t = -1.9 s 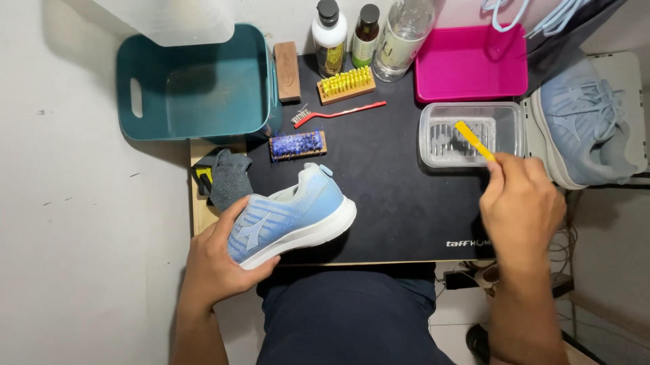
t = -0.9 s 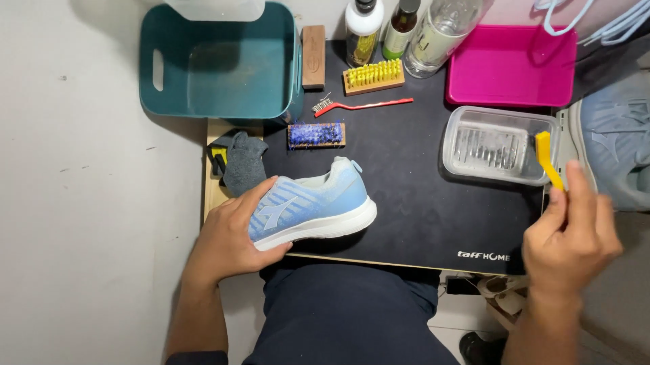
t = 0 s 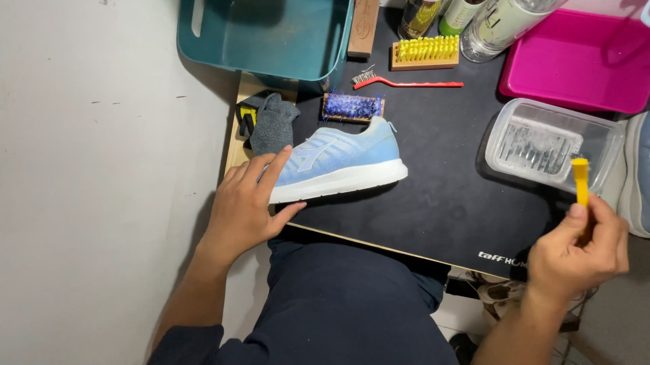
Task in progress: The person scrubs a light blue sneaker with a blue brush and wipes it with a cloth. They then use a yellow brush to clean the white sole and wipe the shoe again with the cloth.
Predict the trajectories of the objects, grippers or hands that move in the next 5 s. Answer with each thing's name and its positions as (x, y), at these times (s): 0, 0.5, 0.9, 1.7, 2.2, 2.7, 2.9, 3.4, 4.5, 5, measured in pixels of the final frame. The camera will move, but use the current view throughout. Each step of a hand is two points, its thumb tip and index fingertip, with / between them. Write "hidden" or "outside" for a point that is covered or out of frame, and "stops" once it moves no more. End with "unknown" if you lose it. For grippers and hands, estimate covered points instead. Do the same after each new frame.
light blue sneaker without laces: (335, 164) (340, 166) (360, 165) (350, 166) (361, 168) (361, 165) (363, 166) (368, 166) stops
yellow long-handled brush: (582, 201) (565, 202) (526, 207) (459, 205) (454, 191) (445, 189) (442, 192) (451, 193) (459, 193) (450, 191)
left hand: (303, 202)/(289, 149) (308, 196)/(292, 157) (325, 204)/(312, 163) (315, 209)/(297, 170) (328, 220)/(321, 182) (330, 218)/(321, 178) (331, 217)/(322, 178) (332, 215)/(325, 176) (340, 218)/(330, 176) (340, 218)/(330, 178)
right hand: (584, 205)/(588, 197) (567, 203)/(569, 200) (530, 189)/(525, 225) (464, 185)/(471, 226) (451, 165)/(452, 200) (439, 166)/(438, 205) (427, 169)/(429, 208) (431, 168)/(437, 208) (446, 164)/(444, 203) (431, 164)/(440, 204)

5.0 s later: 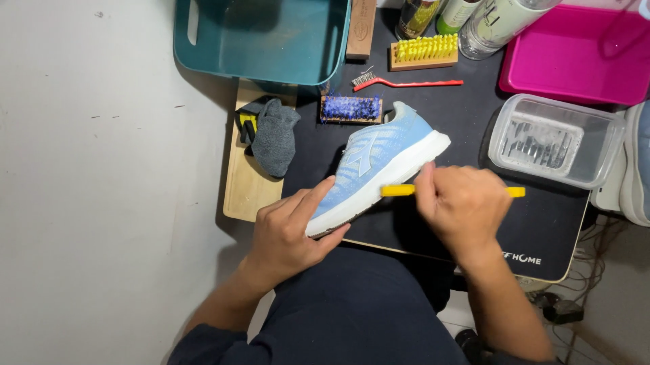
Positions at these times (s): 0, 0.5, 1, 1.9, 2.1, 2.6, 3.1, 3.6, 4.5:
yellow long-handled brush: (453, 190) (430, 179) (431, 167) (433, 164) (425, 172) (447, 165) (478, 156) (473, 143) (442, 163)
left hand: (344, 221)/(333, 181) (342, 223)/(338, 185) (339, 220)/(336, 182) (342, 220)/(339, 179) (343, 219)/(341, 179) (343, 220)/(341, 179) (346, 221)/(343, 182) (346, 224)/(349, 184) (347, 223)/(349, 179)
right hand: (433, 163)/(444, 202) (405, 156)/(426, 188) (404, 145)/(425, 174) (399, 147)/(421, 179) (401, 145)/(423, 179) (412, 140)/(428, 174) (433, 137)/(445, 173) (421, 134)/(442, 162) (412, 140)/(434, 170)

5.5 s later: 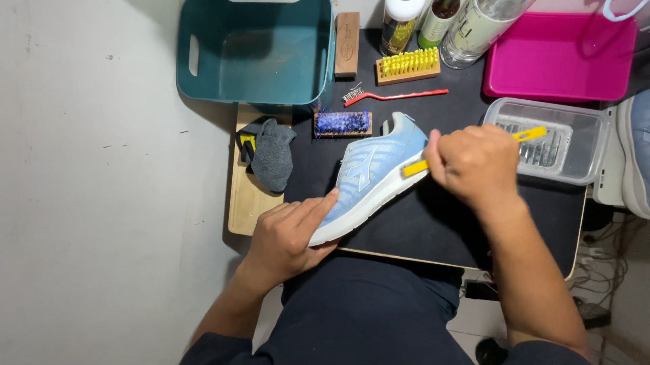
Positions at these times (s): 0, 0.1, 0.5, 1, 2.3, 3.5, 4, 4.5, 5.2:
yellow long-handled brush: (473, 150) (474, 158) (442, 172) (491, 160) (424, 204) (458, 201) (472, 194) (442, 207) (470, 204)
right hand: (428, 138)/(445, 169) (432, 140)/(446, 172) (410, 157)/(427, 183) (453, 140)/(468, 173) (403, 184)/(420, 222) (441, 176)/(440, 212) (452, 169)/(451, 202) (426, 183)/(435, 216) (438, 186)/(443, 212)

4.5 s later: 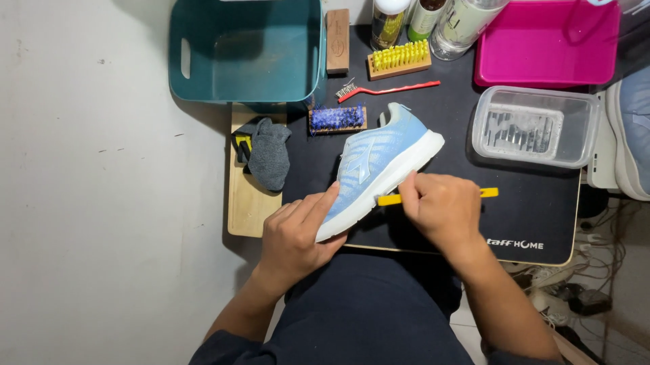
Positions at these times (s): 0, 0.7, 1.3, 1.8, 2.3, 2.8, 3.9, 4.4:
yellow long-handled brush: (438, 196) (466, 192) (468, 192) (462, 156) (422, 164) (420, 166) (468, 145) (472, 145)
right hand: (421, 173)/(432, 205) (433, 175)/(439, 201) (442, 173)/(446, 197) (421, 147)/(434, 172) (395, 153)/(413, 177) (398, 146)/(414, 169) (427, 131)/(445, 159) (435, 133)/(448, 159)

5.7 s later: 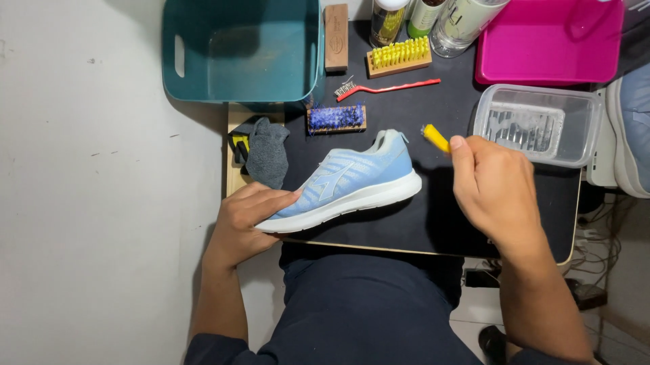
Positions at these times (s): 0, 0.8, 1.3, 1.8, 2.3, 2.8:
light blue sneaker without laces: (342, 188) (324, 220) (364, 195) (372, 192) (366, 197) (367, 200)
yellow long-handled brush: (462, 160) (415, 134) stops
gray cloth with yellow and black patch: (262, 152) (262, 152) (253, 178) (323, 191) (360, 235) (366, 282)
left hand: (301, 219)/(301, 195) (279, 214)/(284, 203) (259, 190)/(246, 170) (355, 225)/(355, 207) (396, 276)/(394, 256) (346, 308)/(359, 293)
right hand: (458, 141)/(463, 164) (359, 228)/(383, 214) (397, 206)/(420, 221) (403, 202)/(424, 220) (401, 206)/(421, 226) (404, 209)/(430, 230)

